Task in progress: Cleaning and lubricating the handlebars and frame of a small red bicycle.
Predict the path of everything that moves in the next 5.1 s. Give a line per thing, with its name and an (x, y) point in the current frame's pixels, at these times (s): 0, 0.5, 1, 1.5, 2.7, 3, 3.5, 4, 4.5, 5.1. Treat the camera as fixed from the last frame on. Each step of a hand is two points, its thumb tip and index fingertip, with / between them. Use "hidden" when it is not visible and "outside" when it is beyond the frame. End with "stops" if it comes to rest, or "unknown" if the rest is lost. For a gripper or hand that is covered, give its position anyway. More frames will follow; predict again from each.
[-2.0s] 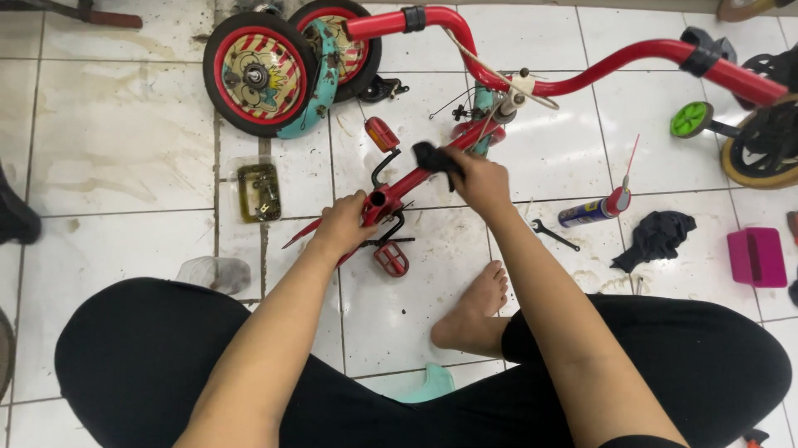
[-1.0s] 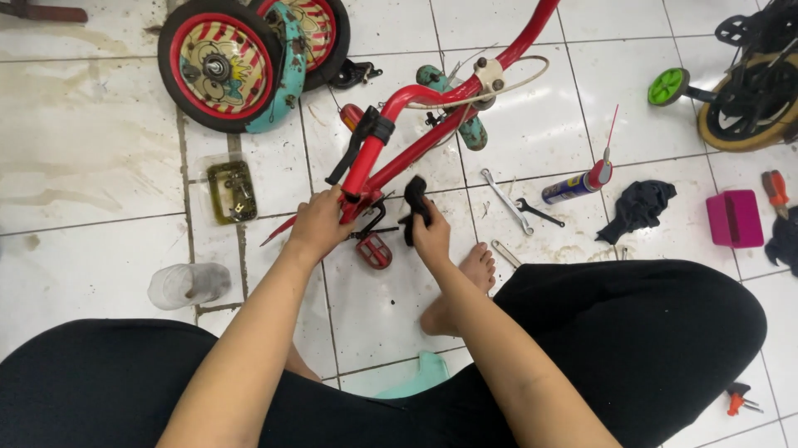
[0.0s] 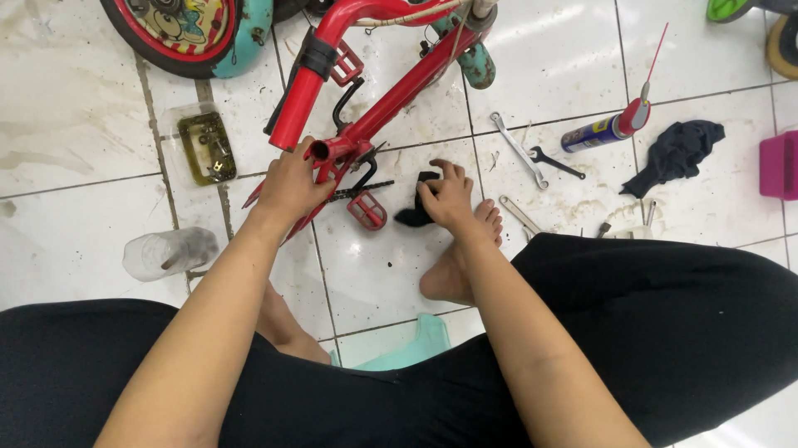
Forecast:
small red bicycle frame with handlebars: (401, 95) (397, 93) (407, 83) (413, 85) (405, 86) (404, 85) (410, 86) (408, 85) (417, 81) (414, 88)
black wiping cloth: (420, 203) (427, 213) (427, 213) (427, 213) (427, 213) (427, 213) (444, 209) (428, 149) (438, 146) (467, 149)
left hand: (335, 179)/(319, 162) (336, 167)/(325, 159) (346, 161)/(337, 146) (350, 163)/(341, 149) (352, 159)/(343, 144) (352, 157)/(344, 144) (343, 168)/(334, 161) (335, 170)/(323, 173) (339, 169)/(328, 167) (336, 172)/(327, 167)
right hand: (417, 185)/(423, 200) (363, 229)/(384, 209) (401, 198)/(403, 195) (446, 144)/(445, 154) (277, 281)/(285, 269) (294, 283)/(297, 262) (437, 228)/(433, 204) (415, 151)/(435, 131) (430, 142)/(442, 155) (481, 130)/(487, 133)

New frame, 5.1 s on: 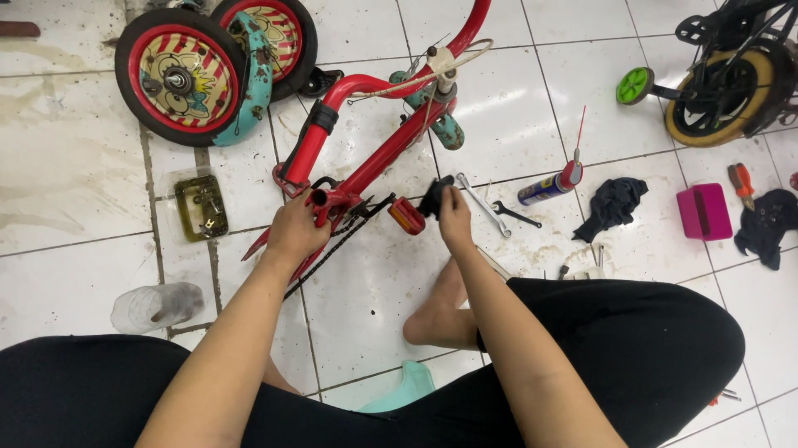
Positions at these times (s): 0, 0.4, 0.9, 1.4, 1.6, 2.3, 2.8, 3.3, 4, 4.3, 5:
small red bicycle frame with handlebars: (389, 153) (389, 155) (376, 162) (382, 152) (394, 155) (399, 158) (413, 149) (411, 149) (388, 158) (385, 164) (400, 148)
black wiping cloth: (435, 197) (454, 192) (407, 123) (471, 197) (581, 58) (587, 18) (588, 26) (584, 15) (377, 48) (381, 92) (442, 77)
left hand: (325, 224)/(318, 220) (325, 225)/(319, 222) (324, 225)/(321, 218) (325, 224)/(323, 215) (332, 231)/(334, 209) (317, 75)/(289, 61) (367, 107)/(328, 118) (360, 91)/(337, 72) (357, 108)/(338, 82) (347, 111)/(327, 81) (344, 106)/(329, 80)
right hand: (445, 185)/(450, 188) (472, 175)/(467, 180) (392, 139)/(389, 124) (453, 181)/(445, 168) (584, 24)/outside outside outside outside (399, 70)/(384, 26) (411, 121)/(401, 91) (438, 106)/(439, 73)

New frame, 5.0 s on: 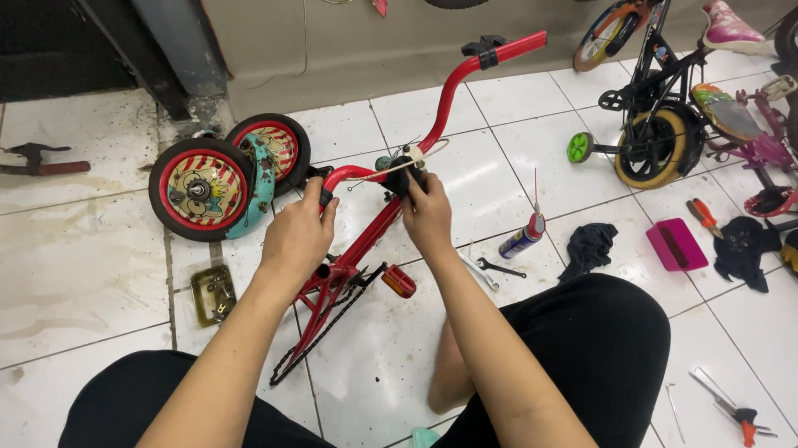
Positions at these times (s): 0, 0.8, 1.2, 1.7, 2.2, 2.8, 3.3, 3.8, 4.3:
black wiping cloth: (403, 174) (412, 175) (428, 161) (438, 155) (437, 156) (435, 159) (412, 180) (410, 163) (427, 170)
left hand: (332, 203)/(321, 187) (334, 200)/(321, 184) (337, 203)/(323, 185) (349, 207)/(334, 189) (343, 209)/(328, 193) (332, 206)/(318, 190) (315, 194)/(299, 178) (327, 202)/(311, 184) (332, 204)/(317, 186)
right hand: (407, 195)/(403, 172) (418, 182)/(420, 172) (419, 170)/(433, 150) (420, 151)/(442, 149) (431, 156)/(432, 155) (428, 171)/(435, 150) (418, 193)/(415, 164) (411, 172)/(414, 150) (429, 158)/(438, 149)

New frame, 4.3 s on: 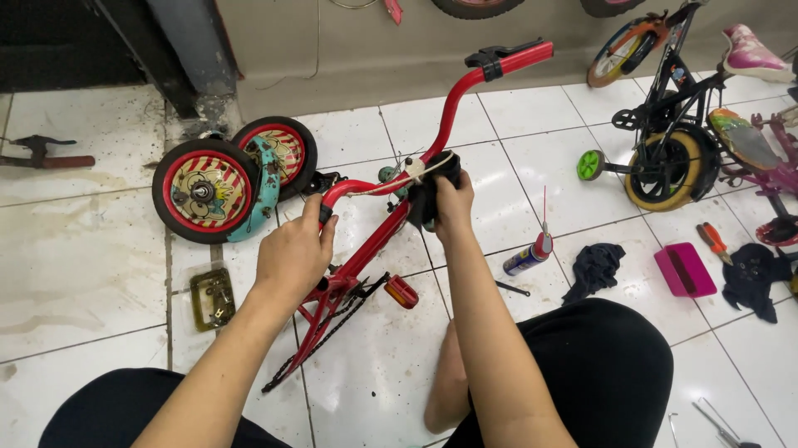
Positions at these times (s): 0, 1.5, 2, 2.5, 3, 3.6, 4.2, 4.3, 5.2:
small red bicycle frame with handlebars: (379, 239) (362, 233) (355, 260) (349, 258) (358, 242) (367, 238) (365, 245) (366, 244) (359, 256)
black wiping cloth: (431, 187) (386, 187) (372, 179) (347, 228) (391, 194) (398, 187) (393, 196) (394, 196) (388, 207)
left hand: (332, 221)/(318, 201) (281, 201)/(274, 164) (302, 194)/(299, 162) (282, 203)/(279, 168) (276, 206)/(270, 171) (273, 206)/(271, 172) (298, 211)/(297, 177) stops
right hand: (434, 176)/(444, 166) (392, 185)/(404, 163) (364, 211)/(372, 160) (354, 241)/(348, 214) (383, 210)/(394, 173) (377, 192)/(402, 174) (401, 180)/(419, 173) (406, 181)/(422, 172) (409, 183)/(414, 178)

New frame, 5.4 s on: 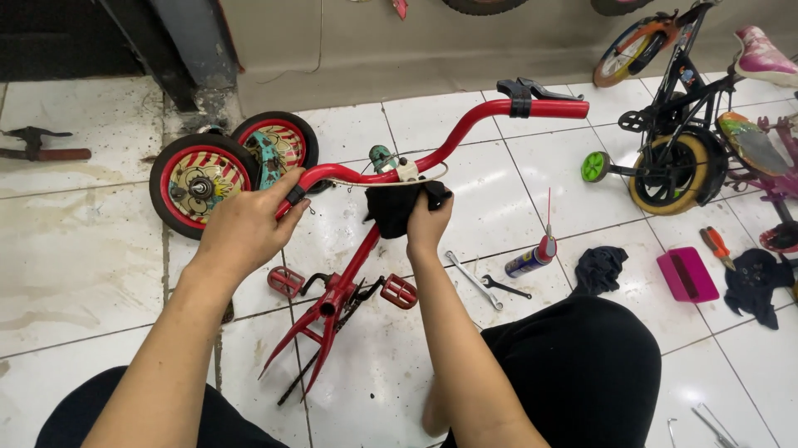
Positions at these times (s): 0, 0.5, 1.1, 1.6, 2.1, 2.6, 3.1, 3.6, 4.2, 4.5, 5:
black wiping cloth: (399, 205) (411, 183) (415, 200) (399, 194) (402, 195) (440, 180) (425, 153) (407, 172) (323, 170) (382, 174) (357, 186)
left hand: (296, 210)/(296, 173) (292, 203)/(286, 168) (283, 207)/(278, 174) (275, 210)/(266, 177) (277, 214)/(268, 180) (286, 216)/(282, 181) (317, 209)/(313, 179) (330, 211)/(322, 182) stops
right hand: (423, 188)/(430, 186) (400, 183)/(441, 162) (425, 198)/(431, 188) (403, 220)/(404, 192) (406, 213)/(407, 182) (451, 179)/(454, 170) (435, 169)/(429, 164) (395, 205)/(375, 181) (364, 195)/(335, 165) (401, 191)/(392, 172) (364, 190)/(362, 169)

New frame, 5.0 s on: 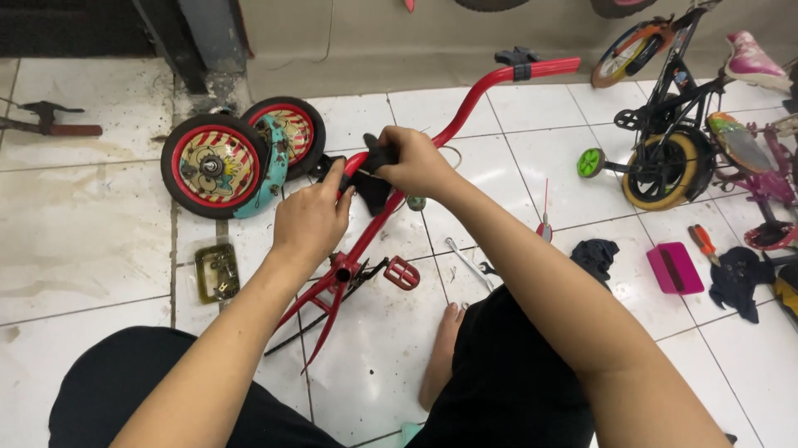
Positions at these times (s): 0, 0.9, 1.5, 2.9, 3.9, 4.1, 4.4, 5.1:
black wiping cloth: (373, 172) (478, 93) (435, 155) (434, 99) (507, 85) (493, 89) (511, 91) (395, 147)
left hand: (349, 193)/(339, 163) (333, 185)/(323, 157) (333, 190)/(323, 161) (324, 185)/(315, 152) (294, 183)/(273, 134) (291, 176)/(275, 131) (286, 169)/(277, 127) (289, 168)/(291, 131)
right hand: (379, 175)/(378, 156) (492, 106)/(480, 99) (452, 160)/(436, 130) (473, 106)/(462, 65) (537, 74)/(530, 61) (507, 83)/(508, 70) (542, 76)/(541, 74) (413, 158)/(406, 136)

